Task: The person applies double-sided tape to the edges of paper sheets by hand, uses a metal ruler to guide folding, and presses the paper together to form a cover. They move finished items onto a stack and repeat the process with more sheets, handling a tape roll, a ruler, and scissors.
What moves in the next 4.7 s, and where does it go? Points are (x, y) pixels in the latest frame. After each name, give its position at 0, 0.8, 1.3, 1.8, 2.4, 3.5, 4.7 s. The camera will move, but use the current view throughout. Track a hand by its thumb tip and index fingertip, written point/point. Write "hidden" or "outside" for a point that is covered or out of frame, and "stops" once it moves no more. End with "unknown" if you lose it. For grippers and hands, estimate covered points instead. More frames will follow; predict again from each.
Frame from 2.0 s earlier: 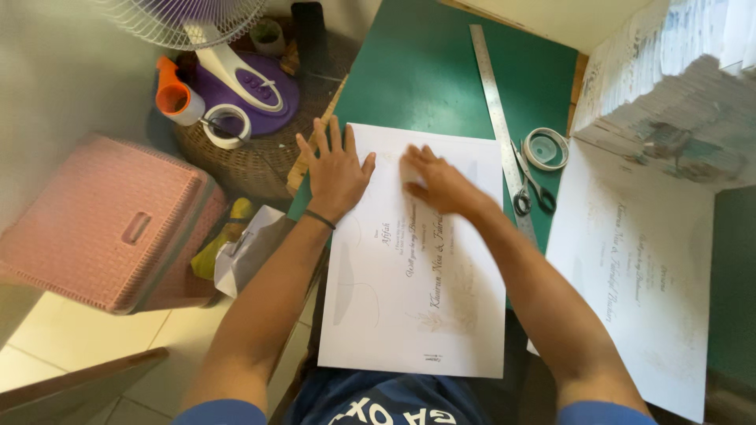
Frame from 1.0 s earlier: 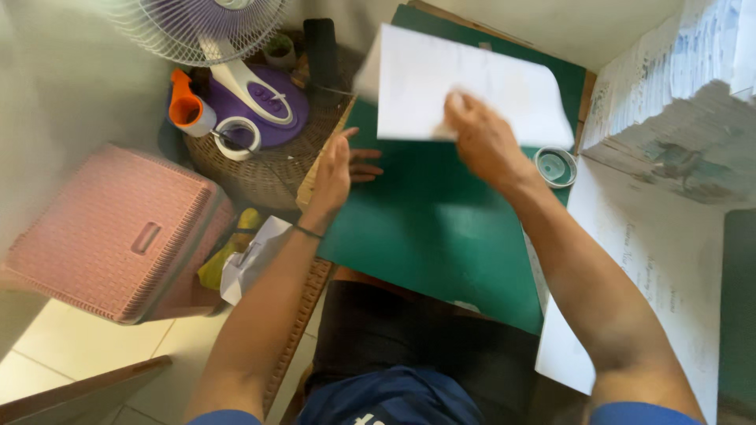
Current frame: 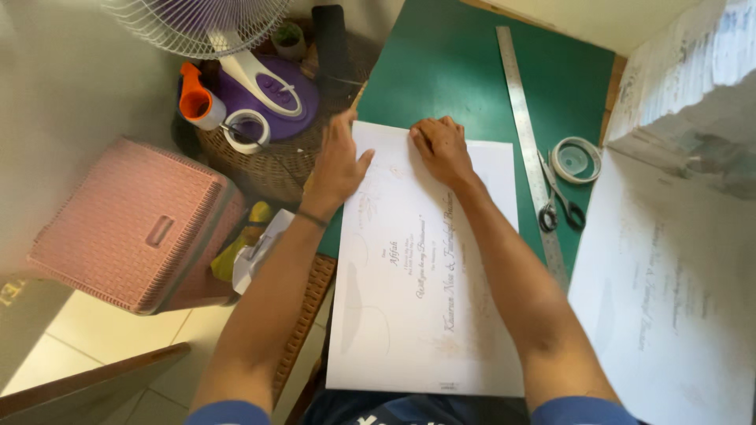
left hand: (372, 152)/(354, 116) (358, 167)/(345, 136) (364, 171)/(348, 146) (374, 173)/(350, 141) (372, 173)/(349, 140) (372, 171)/(347, 145) (403, 365)/(432, 292)
right hand: (416, 133)/(413, 131) (481, 151)/(493, 162) (360, 138)/(353, 129) (356, 117)/(357, 112) (354, 129)/(356, 127) unknown

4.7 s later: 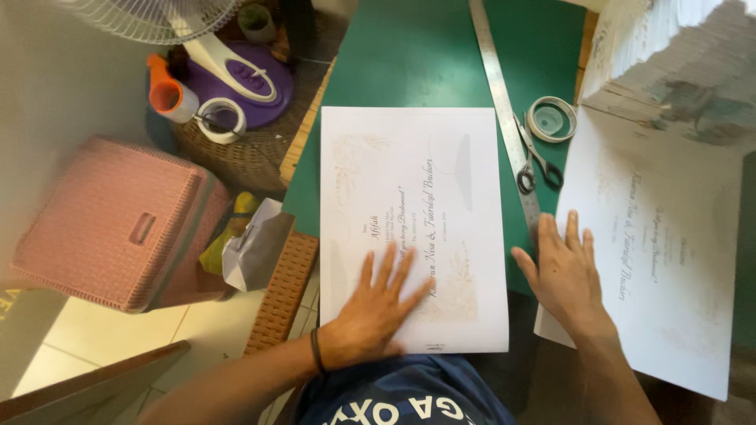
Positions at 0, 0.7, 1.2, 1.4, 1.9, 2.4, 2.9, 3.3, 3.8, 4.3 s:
printed white paper sheet: (412, 229) (408, 158) (398, 163) (398, 162) (396, 159) (400, 156) (404, 153) (405, 156) (392, 162) (418, 151)
long metal ruler: (506, 118) (442, 146) (419, 172) (418, 169) (419, 171) (429, 164) (426, 180) (426, 191) (432, 188) (436, 174)
left hand: (404, 344)/(428, 270) (419, 200)/(398, 134) (415, 101)/(405, 64) stops
right hand: (508, 256)/(535, 217) (459, 285)/(458, 238) (421, 274)/(432, 247) (422, 271)/(433, 247) (424, 271)/(445, 228) (427, 268)/(442, 232) (465, 268)/(479, 236) (555, 205)/(481, 203) (449, 74)/(423, 83) (450, 325)/(460, 270)

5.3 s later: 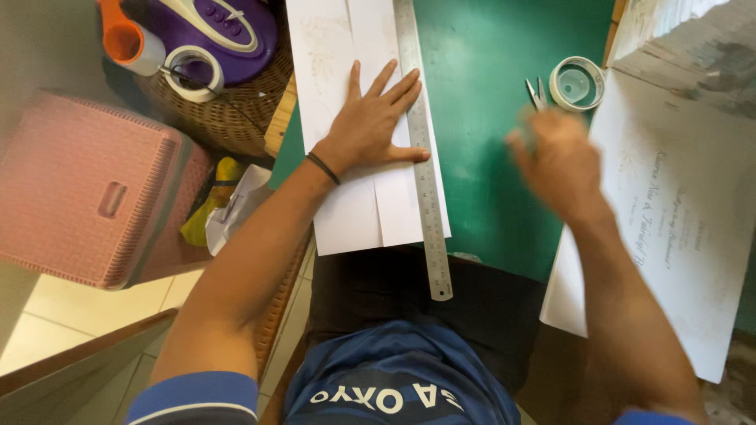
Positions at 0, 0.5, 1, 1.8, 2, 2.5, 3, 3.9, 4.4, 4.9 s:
printed white paper sheet: (364, 109) (369, 116) (366, 111) (359, 119) (373, 159) (410, 156) (378, 149) (371, 135) stops
long metal ruler: (418, 124) (415, 155) (413, 152) (452, 132) (475, 155) (475, 155) (479, 144) (419, 150) (419, 160) (420, 157)
small clear plastic cap: (574, 85) (439, 109) (466, 134) (511, 174) stops
left hand: (430, 162)/(416, 83) (424, 189)/(413, 107) (421, 192)/(404, 100) (414, 260)/(429, 176) (452, 283)/(472, 252) (367, 0)/outside (364, 65)/(337, 18) (409, 54)/(395, 2) (407, 48)/(387, 6) (418, 55)/(391, 14)
right hand: (508, 145)/(517, 133) (440, 123)/(436, 118) unknown

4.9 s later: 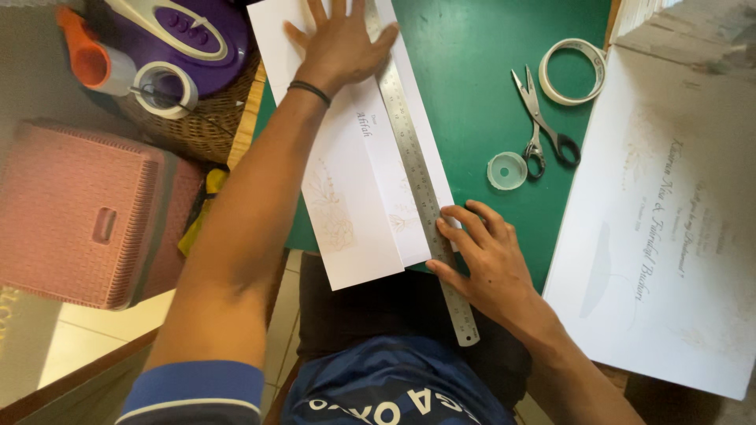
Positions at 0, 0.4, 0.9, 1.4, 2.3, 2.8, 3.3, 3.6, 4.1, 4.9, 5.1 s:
printed white paper sheet: (354, 136) (364, 132) (365, 137) (372, 132) (365, 123) (360, 124) (365, 125) (369, 123) (361, 120) outside outside
long metal ruler: (411, 156) (417, 149) (420, 165) (422, 154) (435, 168) (411, 150) (401, 148) (414, 156) (488, 176) stops
small clear plastic cap: (507, 171) (507, 171) (507, 171) (507, 171) (507, 171) (455, 150) (473, 233) (485, 287) (555, 129) stops
left hand: (397, 40)/outside (414, 150)/(385, 39) (415, 149)/(384, 59) (412, 149)/(389, 35) (432, 137)/(424, 71) (426, 161)/(402, 64) (427, 167)/(380, 53) (433, 167)/(411, 65) (392, 263)/(384, 202) (435, 249)/(435, 204) (432, 241)/(434, 202)
right hand: (432, 268)/(441, 224) (434, 308)/(448, 237) (499, 168)/(453, 160) (446, 19)/(411, 18) (478, 294)/(474, 235) (461, 175)/(444, 159) unknown

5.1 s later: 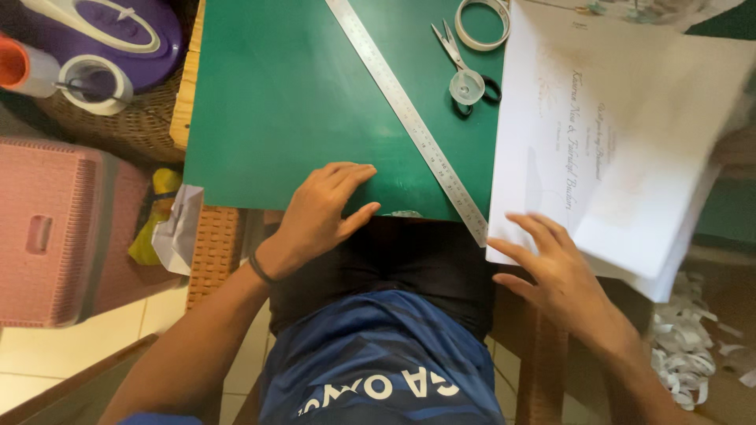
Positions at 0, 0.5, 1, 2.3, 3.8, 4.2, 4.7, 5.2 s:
printed white paper sheet: (579, 142) (579, 142) (590, 143) (499, 125) (220, 179) (237, 178) stops
thin double-sided tape roll: (482, 22) (482, 22) (482, 22) hidden (418, 241) (419, 242) (414, 253) (415, 254)
left hand: (375, 207)/(371, 170) (367, 196)/(363, 167) (364, 194)/(361, 166) (304, 187)/(322, 180) (374, 129)/(373, 129) (294, 25)/(291, 26) (296, 28)/(293, 28) (295, 20)/(292, 37)
right hand: (507, 278)/(500, 249) (509, 275)/(488, 250) (507, 272)/(498, 249) (376, 251)/(335, 248) (410, 260)/(408, 237) (416, 240)/(414, 222) (415, 235)/(411, 222) (408, 239)/(406, 226)

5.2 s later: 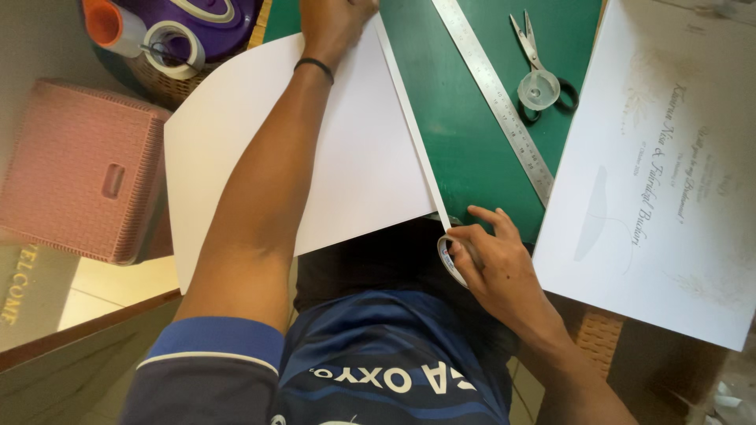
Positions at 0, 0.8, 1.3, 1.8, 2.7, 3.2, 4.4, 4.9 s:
printed white paper sheet: (289, 151) (292, 146) (291, 144) (292, 141) (289, 158) (286, 167) (281, 166) (291, 160)
thin double-sided tape roll: (457, 261) (456, 260) (455, 260) (456, 259) (457, 229) (465, 196) (460, 185) (459, 190)
black-handled scissors: (537, 71) (537, 71) (537, 71) (537, 71) (537, 71) (537, 71) (539, 174) (536, 76)
small clear plastic cap: (539, 90) (539, 90) (539, 90) (539, 90) (539, 90) (588, 57) (581, 56) (581, 56)
left hand: outside/(367, 14) outside/(361, 13) outside/(355, 10) outside/(353, 9) (444, 226)/(440, 208) (443, 181)/(433, 204) (438, 168)/(435, 184) (452, 182)/(452, 173)
right hand: (453, 246)/(453, 232) (454, 246)/(453, 232) (453, 246)/(453, 232) (454, 244)/(453, 231) (463, 223)/(457, 200) (584, 75)/(591, 63) (575, 184)/(544, 152) (468, 218)/(466, 223)

